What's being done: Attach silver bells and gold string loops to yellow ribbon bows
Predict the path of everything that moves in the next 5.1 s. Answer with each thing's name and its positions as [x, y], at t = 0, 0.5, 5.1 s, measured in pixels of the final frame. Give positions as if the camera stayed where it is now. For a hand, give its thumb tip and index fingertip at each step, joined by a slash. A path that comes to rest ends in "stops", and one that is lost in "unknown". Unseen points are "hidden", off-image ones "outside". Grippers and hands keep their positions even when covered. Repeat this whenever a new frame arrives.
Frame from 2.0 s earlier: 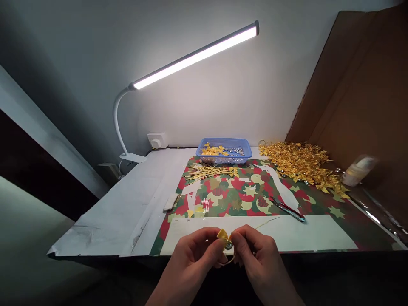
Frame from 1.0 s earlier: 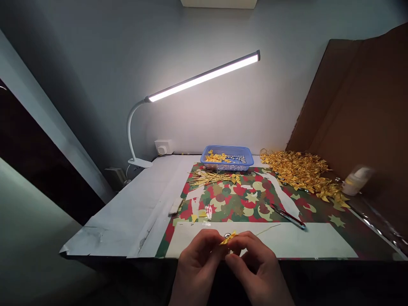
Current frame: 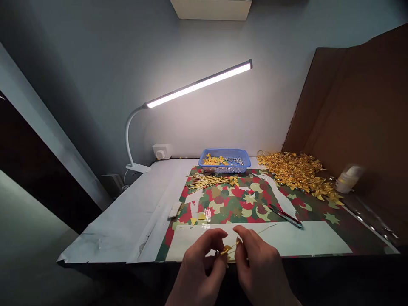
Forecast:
yellow ribbon bow with bell and gold loop: [228, 251] [214, 244] hidden
left hand: [227, 253]/[229, 238] [219, 240]/[216, 229] unknown
right hand: [243, 244]/[231, 230] [238, 239]/[231, 224] [292, 205]/[290, 209]

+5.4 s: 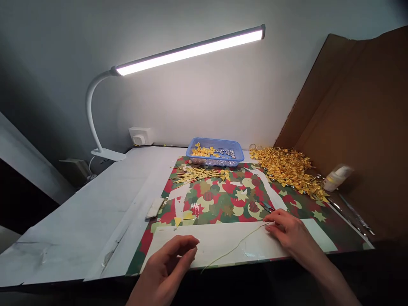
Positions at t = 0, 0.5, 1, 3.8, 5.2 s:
needle with thin yellow thread: [238, 244] [251, 232] [240, 242] [225, 261] [228, 274]
left hand: [198, 247]/[200, 245] [248, 247]/[247, 222] [151, 217]/[154, 205] [186, 248]/[188, 268] [189, 280]/[168, 284]
right hand: [268, 224]/[263, 225] [265, 230]/[261, 237] [252, 222]/[250, 233] unknown

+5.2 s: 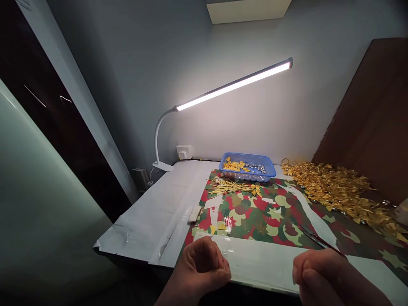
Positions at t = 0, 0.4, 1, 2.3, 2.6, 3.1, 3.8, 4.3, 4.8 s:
needle with thin yellow thread: [265, 285] [266, 287] [275, 284] [293, 236] [293, 237] hidden hidden [288, 282] [282, 267]
yellow ribbon bow: hidden hidden hidden [257, 183] [263, 192] [280, 223] [280, 243] [279, 263] [270, 259]
left hand: [231, 275]/[213, 272] [222, 284]/[209, 280] [238, 289]/[229, 285] [260, 188]/[258, 182] [262, 185]/[262, 180] [260, 226]/[275, 213] unknown

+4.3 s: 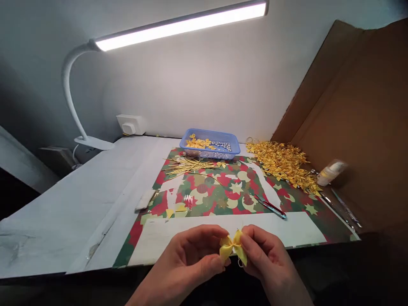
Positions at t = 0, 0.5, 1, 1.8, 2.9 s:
needle with thin yellow thread: [240, 263] [236, 247] [220, 234] hidden hidden
yellow ribbon bow: [233, 247] [225, 244] [215, 233] [220, 240] [225, 248]
left hand: [233, 256]/[233, 236] [223, 241]/[222, 237] [212, 237]/[213, 228] [218, 233]/[222, 230] [223, 237]/[228, 245]
right hand: [242, 234]/[243, 258] [249, 236]/[245, 222] [230, 235]/[218, 234] [235, 241]/[222, 243] [229, 247]/[221, 250]

